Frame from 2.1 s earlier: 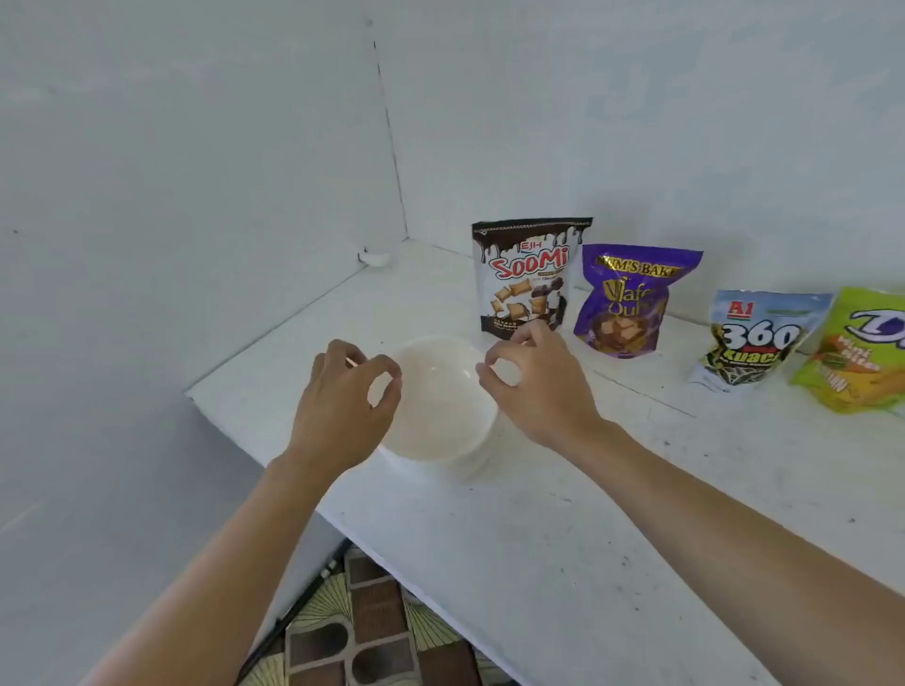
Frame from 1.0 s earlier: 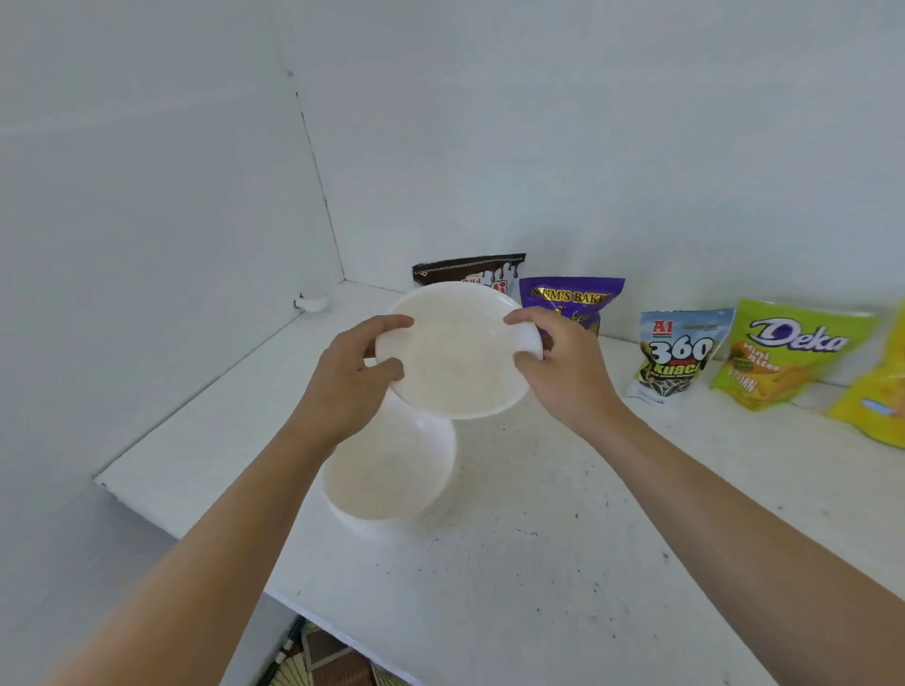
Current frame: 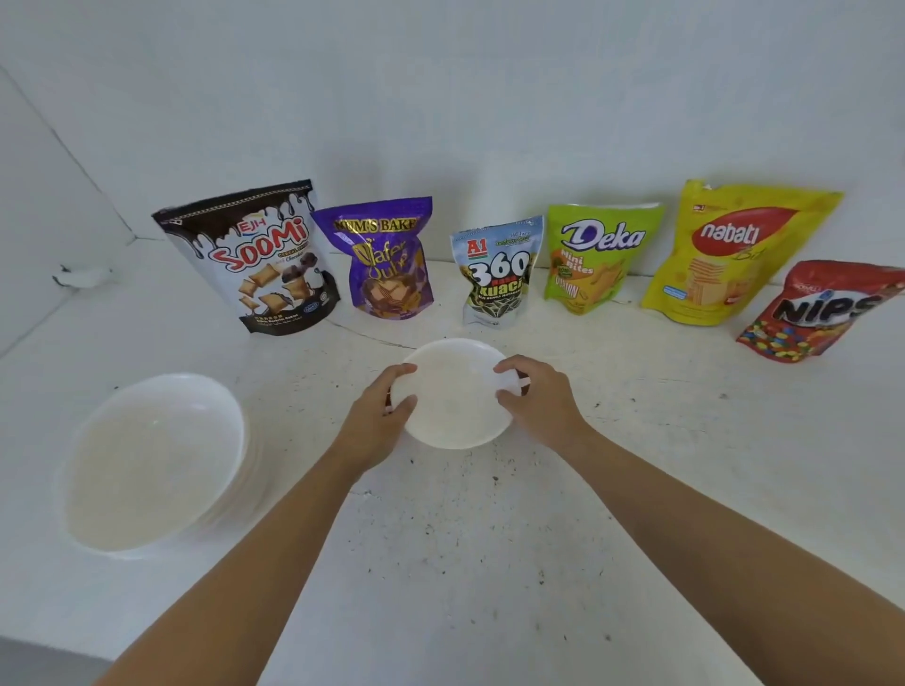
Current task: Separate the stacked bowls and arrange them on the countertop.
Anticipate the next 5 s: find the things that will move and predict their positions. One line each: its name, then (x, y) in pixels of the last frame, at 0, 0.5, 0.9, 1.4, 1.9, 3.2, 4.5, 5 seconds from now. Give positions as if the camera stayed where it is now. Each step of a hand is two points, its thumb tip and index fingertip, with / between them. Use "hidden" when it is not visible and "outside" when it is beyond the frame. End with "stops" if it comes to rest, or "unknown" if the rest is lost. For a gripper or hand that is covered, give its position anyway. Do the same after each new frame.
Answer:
small white bowl: (153, 461) (153, 461) (153, 461) (153, 449) (262, 293) (626, 401) (602, 396) (602, 396)
small white bowl: hidden hidden hidden hidden (206, 445) (206, 445) (169, 459) (149, 390)
left hand: (411, 394)/(415, 367) (289, 289)/(303, 304) (117, 450)/(117, 433) (87, 497)/(95, 432) (174, 337)/(182, 251) (600, 380)/(605, 348) (118, 506)/(118, 461) (70, 447)/(87, 387)
right hand: (503, 395)/(496, 371) (381, 304)/(379, 302) (207, 404)/(199, 399) (236, 436)/(200, 397) (353, 309)/(313, 255) (681, 385)/(677, 364) (228, 458)/(195, 420) (234, 375)/(200, 337)

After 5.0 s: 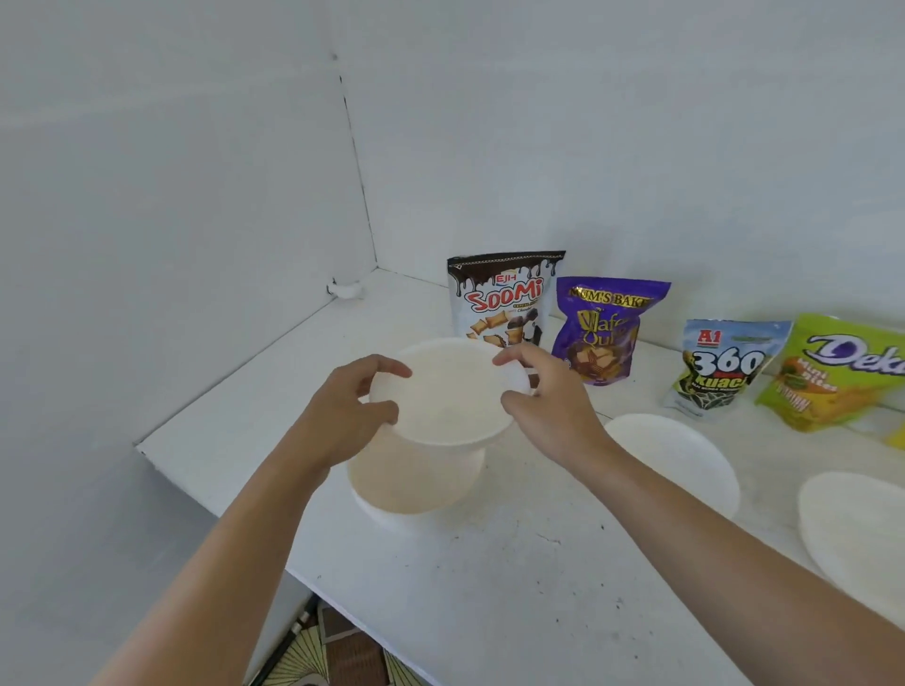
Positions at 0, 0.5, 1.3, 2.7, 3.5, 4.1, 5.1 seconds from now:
small white bowl: (450, 392) (781, 376) outside outside stops
large white bowl: (416, 478) (416, 478) (416, 478) (416, 478) (416, 478) (421, 451) (444, 407)
left hand: (390, 418)/(414, 377) (725, 394)/(781, 341) outside outside (355, 441)/(369, 435) (363, 474)/(381, 425) (375, 427)/(395, 367)
right hand: (508, 398)/(491, 360) outside/(903, 357) outside outside (453, 435)/(446, 421) (487, 460)/(464, 420) (523, 413)/(500, 367)

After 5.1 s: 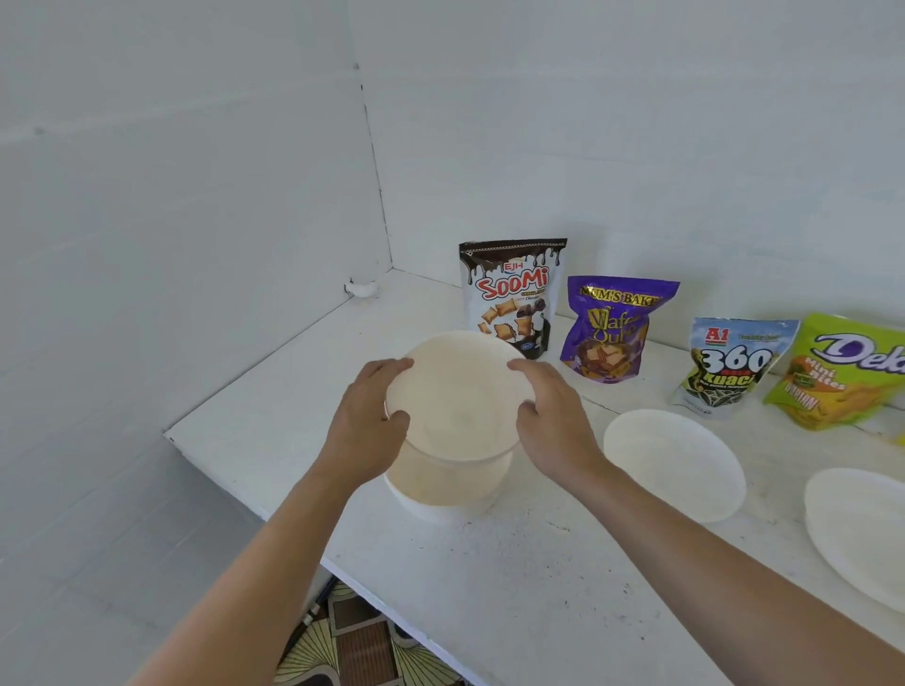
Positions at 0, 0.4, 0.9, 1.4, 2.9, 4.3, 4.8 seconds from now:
large white bowl: (458, 396) (598, 414) (684, 563) (678, 623) (650, 617) stops
large white bowl: (447, 484) (447, 484) (447, 484) (447, 484) (445, 448) outside outside
left hand: (393, 414)/(412, 358) (520, 411)/(547, 355) (609, 543)/(645, 493) (604, 599)/(638, 557) (383, 465)/(402, 428) (863, 577)/outside outside
right hand: (533, 403)/(511, 360) (677, 436)/(653, 388) (766, 589)/(734, 535) (752, 657)/(727, 595) (512, 438)/(490, 412) outside outside

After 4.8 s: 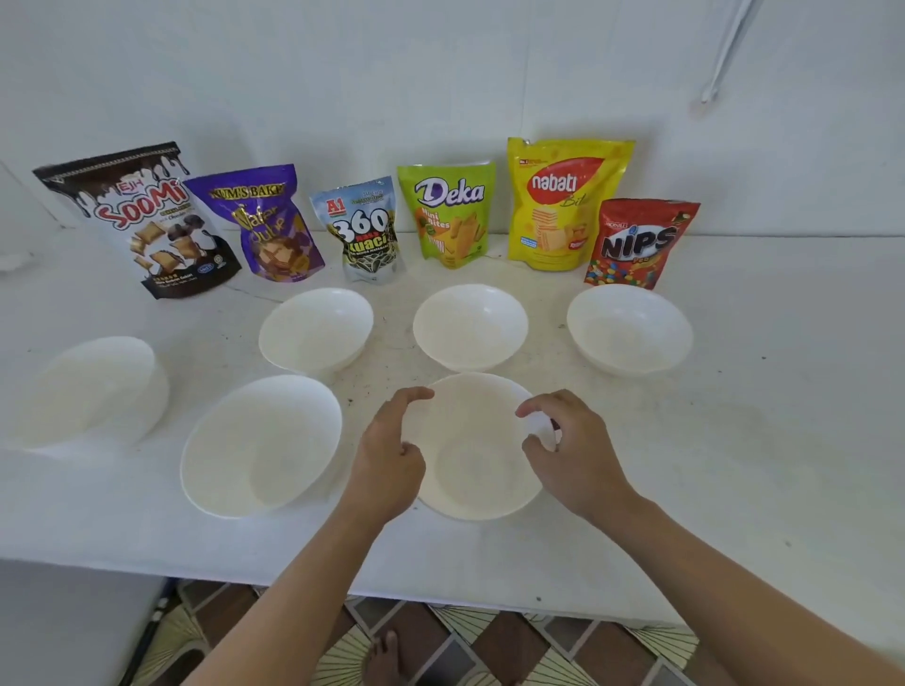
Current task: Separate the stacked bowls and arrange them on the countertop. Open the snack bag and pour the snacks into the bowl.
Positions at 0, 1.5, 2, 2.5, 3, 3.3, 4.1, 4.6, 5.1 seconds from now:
large white bowl: (475, 446) (450, 448) stops
large white bowl: (88, 396) (88, 396) (71, 388) (125, 238) (513, 292) (665, 366) (707, 464) (700, 473) hidden
left hand: (398, 453)/(431, 394) (12, 398)/(15, 376) (25, 432)/(47, 384) (77, 290)/(94, 212) (433, 325)/(442, 217) (568, 397)/(583, 300) (607, 470)/(635, 423) (537, 323)/(562, 322) (183, 259)/(210, 269)
right hand: (531, 440)/(515, 414) (111, 347)/(110, 338) (158, 369)/(131, 359) (244, 246)/(199, 225) (571, 306)/(544, 267) (695, 369)/(675, 328) (711, 453)/(710, 432) (633, 318)/(629, 318) (310, 248)/(306, 250)

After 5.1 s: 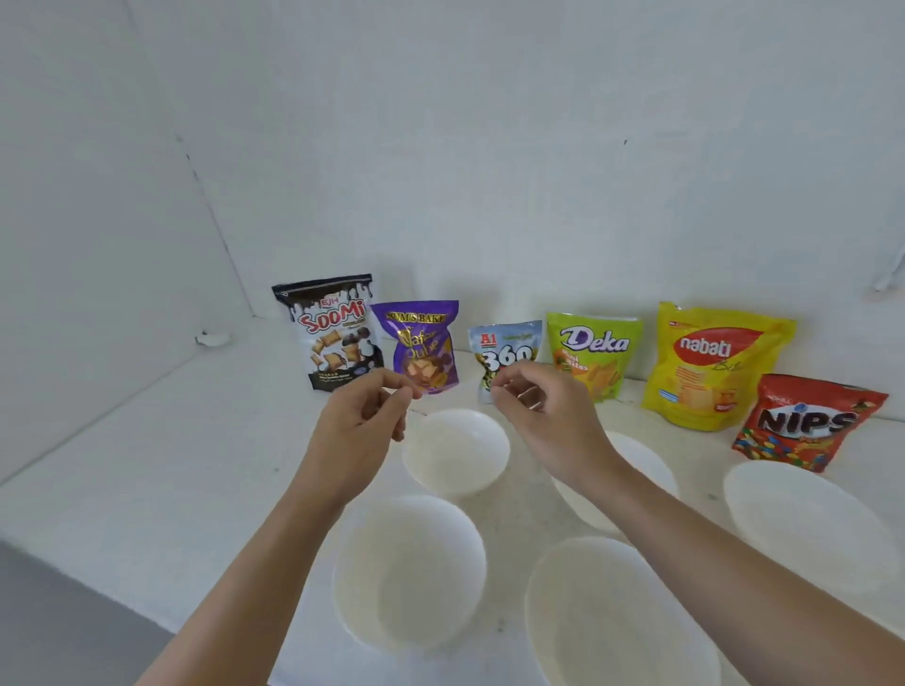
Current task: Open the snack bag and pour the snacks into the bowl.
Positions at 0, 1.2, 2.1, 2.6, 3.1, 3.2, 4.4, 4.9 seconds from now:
brown and white SooMi snack bag: (334, 332) (333, 336) (292, 422) (292, 439) (291, 435) (290, 436) (312, 444) (312, 444)
left hand: (398, 390)/(417, 401) (290, 288)/(294, 282) (227, 357)/(242, 350) (234, 370)/(250, 370) (247, 362)/(253, 380) (247, 358)/(256, 381) (275, 361)/(285, 385) (278, 366)/(288, 391)
right hand: (497, 392)/(493, 394) (336, 281)/(331, 279) (294, 346)/(282, 347) (294, 369)/(282, 361) (286, 362)/(280, 361) (289, 361)/(282, 361) (287, 361)/(292, 356) (278, 364)/(280, 380)

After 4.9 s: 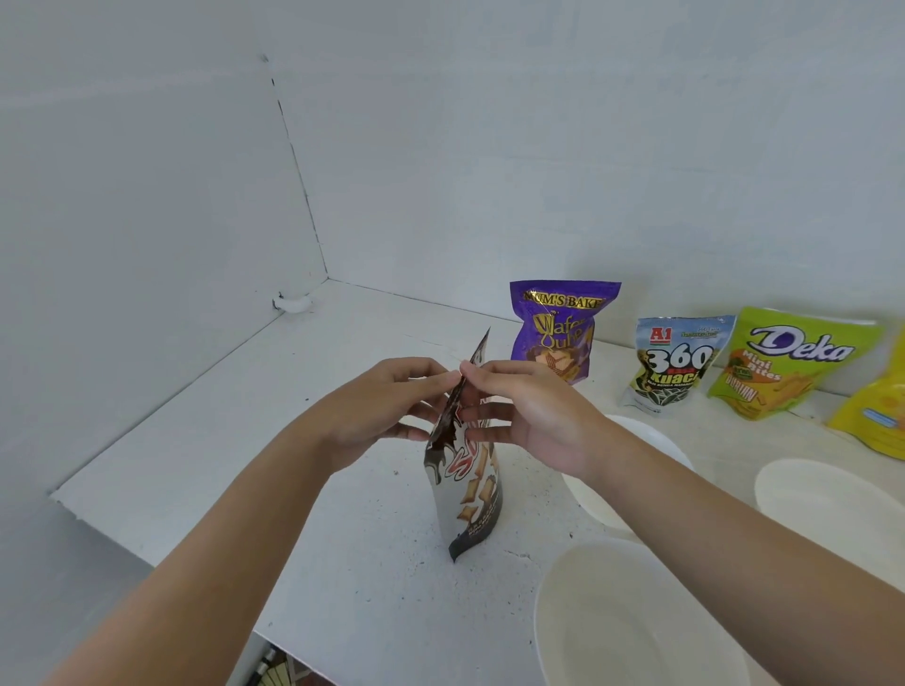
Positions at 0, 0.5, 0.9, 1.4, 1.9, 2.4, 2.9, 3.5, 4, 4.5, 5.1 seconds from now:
brown and white SooMi snack bag: (465, 460) (467, 462) (474, 467) (486, 469) (484, 483) (508, 471) (492, 431) (463, 461) (454, 448) (457, 450) (441, 440)
left hand: (460, 371)/(459, 401) (455, 378)/(458, 400) (461, 389)/(452, 407) (463, 388)/(462, 409) (470, 406)/(479, 427) (453, 390)/(450, 424) (454, 380)/(444, 397) (441, 379)/(456, 408) (376, 375)/(380, 380) (414, 411)/(401, 392) (422, 370)/(414, 368)
right hand: (458, 368)/(453, 388) (456, 378)/(455, 392) (465, 377)/(459, 400) (472, 378)/(469, 402) (460, 395)/(464, 429) (481, 387)/(494, 404) (482, 362)/(500, 404) (484, 400)/(462, 406) (507, 389)/(497, 381) (485, 410)/(486, 410) (456, 417)/(427, 369)

